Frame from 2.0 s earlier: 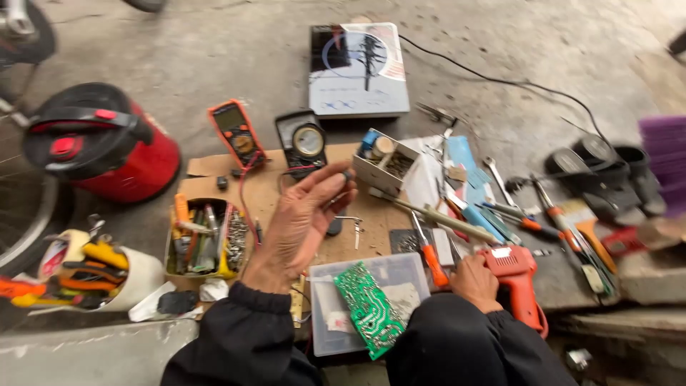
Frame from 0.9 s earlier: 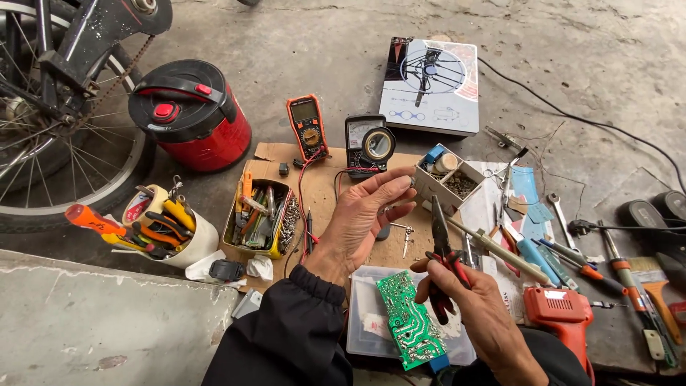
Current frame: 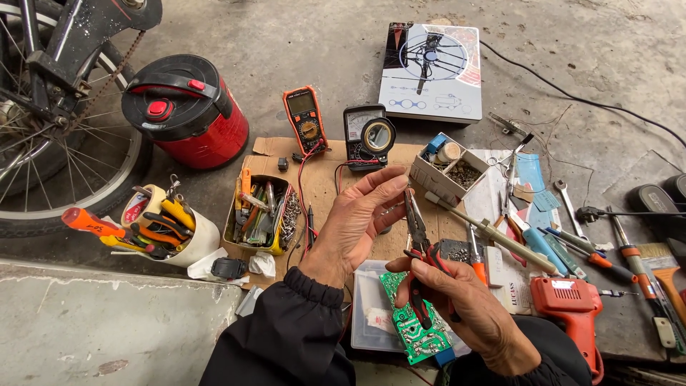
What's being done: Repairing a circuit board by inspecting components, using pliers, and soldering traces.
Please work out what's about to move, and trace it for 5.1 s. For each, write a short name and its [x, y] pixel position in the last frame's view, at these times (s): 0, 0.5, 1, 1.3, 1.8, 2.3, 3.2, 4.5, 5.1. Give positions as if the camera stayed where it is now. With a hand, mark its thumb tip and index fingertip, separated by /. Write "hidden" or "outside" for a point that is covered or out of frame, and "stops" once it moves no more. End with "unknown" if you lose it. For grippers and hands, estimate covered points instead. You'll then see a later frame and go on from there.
red-handled needle-nose pliers: [423, 255] [423, 254] [424, 254] [425, 254] [425, 255] [426, 256] [442, 248] [509, 273] [509, 273]
green circuit board: [416, 317] [416, 317] [416, 317] [416, 317] [416, 317] [416, 317] [416, 317] [405, 301] [404, 325]
tiny electronic component: [409, 182] [408, 183] [408, 184] [408, 183] [407, 184] [407, 185] [398, 178] [370, 300] [380, 298]
left hand: [401, 183]/[403, 170] [400, 186]/[402, 172] [400, 187]/[402, 173] [399, 186]/[402, 173] [399, 187]/[402, 173] [399, 188]/[407, 177] [391, 182]/[398, 169] [365, 305]/[367, 294] [381, 302]/[378, 289]
right hand: [413, 262]/[388, 271] [415, 261]/[392, 274] [417, 259]/[395, 277] [417, 259]/[397, 279] [418, 260]/[392, 276] [419, 259]/[399, 282] [429, 251]/[412, 259] [388, 323]/[425, 293] [391, 359]/[423, 308]

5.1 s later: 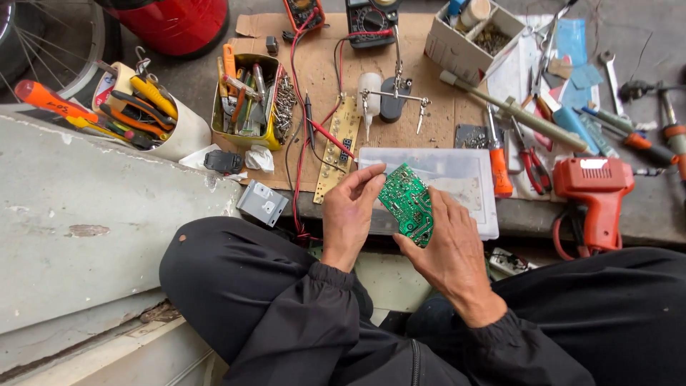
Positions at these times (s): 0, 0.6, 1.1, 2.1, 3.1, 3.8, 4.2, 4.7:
green circuit board: [409, 206] [432, 207] [432, 213] [432, 214] stops
tiny electronic component: [384, 175] [402, 188] [402, 194] stops
left hand: [384, 178]/[381, 166] [401, 196]/[402, 184] [402, 202]/[401, 189] [402, 203]/[400, 189] [404, 207]/[401, 191] stops
right hand: [394, 238]/[431, 188] [425, 249]/[447, 190] [424, 250]/[448, 202] [419, 252]/[437, 200] [420, 251]/[436, 200] [419, 252]/[435, 205] [419, 250]/[435, 204] [421, 248]/[435, 209]

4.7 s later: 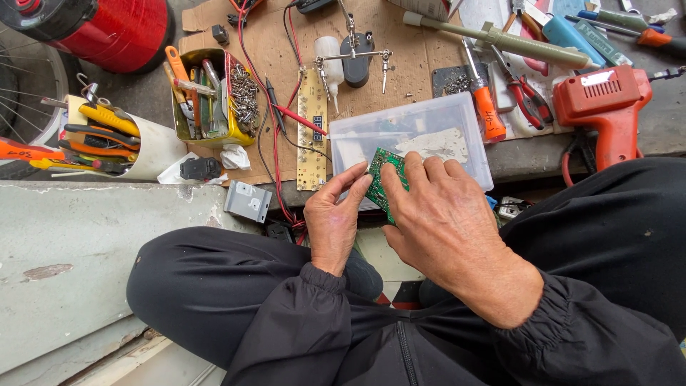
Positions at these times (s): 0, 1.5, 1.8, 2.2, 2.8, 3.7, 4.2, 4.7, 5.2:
green circuit board: [388, 187] [405, 168] [399, 162] [412, 158] [395, 137] [428, 163] [408, 162] [401, 160] [399, 161]
left hand: [370, 182]/[365, 165] [351, 153]/[380, 152] [352, 146]/[377, 151] [369, 140]/[377, 149] [328, 91]/[336, 72] [352, 126]/[352, 111] [355, 124]/[351, 116] [356, 125]/[352, 111] [360, 122]/[360, 109]
right hand: [394, 220]/[396, 176] [396, 198]/[413, 152] [401, 187]/[411, 139] [390, 193]/[408, 131] [407, 165]/[416, 129] [465, 159]/[446, 147] [448, 166]/[422, 145] [425, 166]/[403, 141] [418, 165]/[394, 140]

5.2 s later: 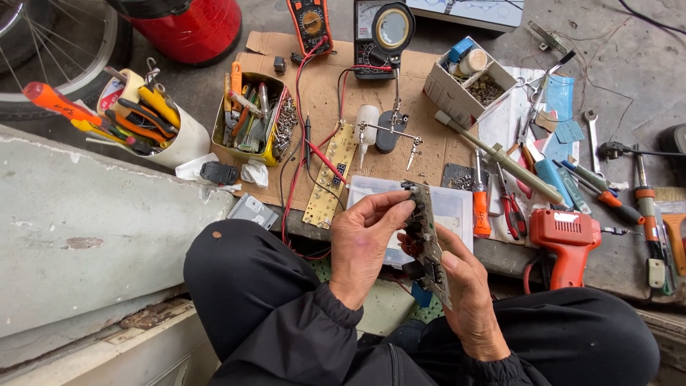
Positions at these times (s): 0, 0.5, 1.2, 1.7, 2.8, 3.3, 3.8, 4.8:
green circuit board: [427, 244] [425, 245] [423, 247] [421, 248] [413, 252] [391, 263] stops
left hand: [410, 207]/[410, 194] [415, 204]/[415, 195] [411, 208]/[412, 193] [407, 210]/[407, 202] [393, 215]/[393, 206] [374, 226]/[373, 220] stops
right hand: [443, 254]/[421, 222] [441, 259]/[433, 224] [438, 257]/[427, 223] [438, 259]/[414, 223] [431, 258]/[416, 234] [407, 261]/[381, 248] stops

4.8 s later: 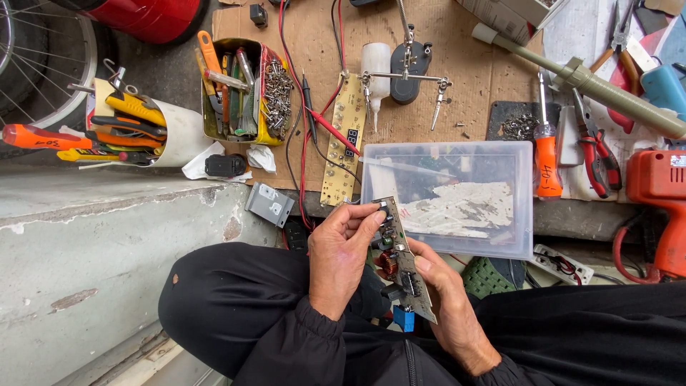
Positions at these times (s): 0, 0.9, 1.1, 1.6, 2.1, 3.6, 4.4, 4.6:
green circuit board: [404, 258] [405, 258] [406, 262] [410, 283] [412, 291] [446, 282] [420, 277] [415, 269]
left hand: [381, 216]/[380, 210] [366, 236]/[374, 217] [362, 243]/[371, 222] [360, 259]/[369, 232] [362, 269]/[370, 236] [422, 351]/[421, 315] [404, 308]/[409, 293] [398, 289]/[404, 274]
right hand: [418, 257]/[390, 240] [394, 303]/[409, 249] [395, 313]/[414, 261] [393, 336]/[418, 290] [393, 344]/[419, 300] [413, 296]/[475, 279] [405, 301]/[424, 239] [396, 300]/[437, 225]

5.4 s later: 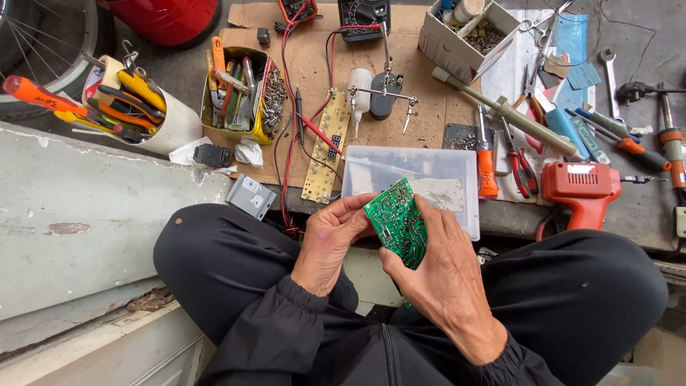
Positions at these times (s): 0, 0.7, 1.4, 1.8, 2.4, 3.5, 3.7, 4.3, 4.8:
green circuit board: [400, 225] [398, 227] [401, 241] [397, 248] [397, 248] [396, 247] [397, 244] [400, 221] [401, 226]
left hand: [371, 210]/[379, 197] [369, 212]/[376, 197] [382, 209]/[388, 197] [386, 205]/[388, 189] [388, 205]/[383, 185] [388, 207]/[383, 188] [384, 207]/[381, 188] [364, 204]/[374, 180] [365, 206]/[373, 185]
right hand: [386, 254]/[417, 195] [388, 257]/[417, 194] [393, 251]/[409, 198] [400, 250]/[392, 205] [402, 247]/[396, 203] [397, 250]/[398, 205] [395, 250]/[402, 202] [390, 249]/[408, 190] [389, 252]/[404, 194]

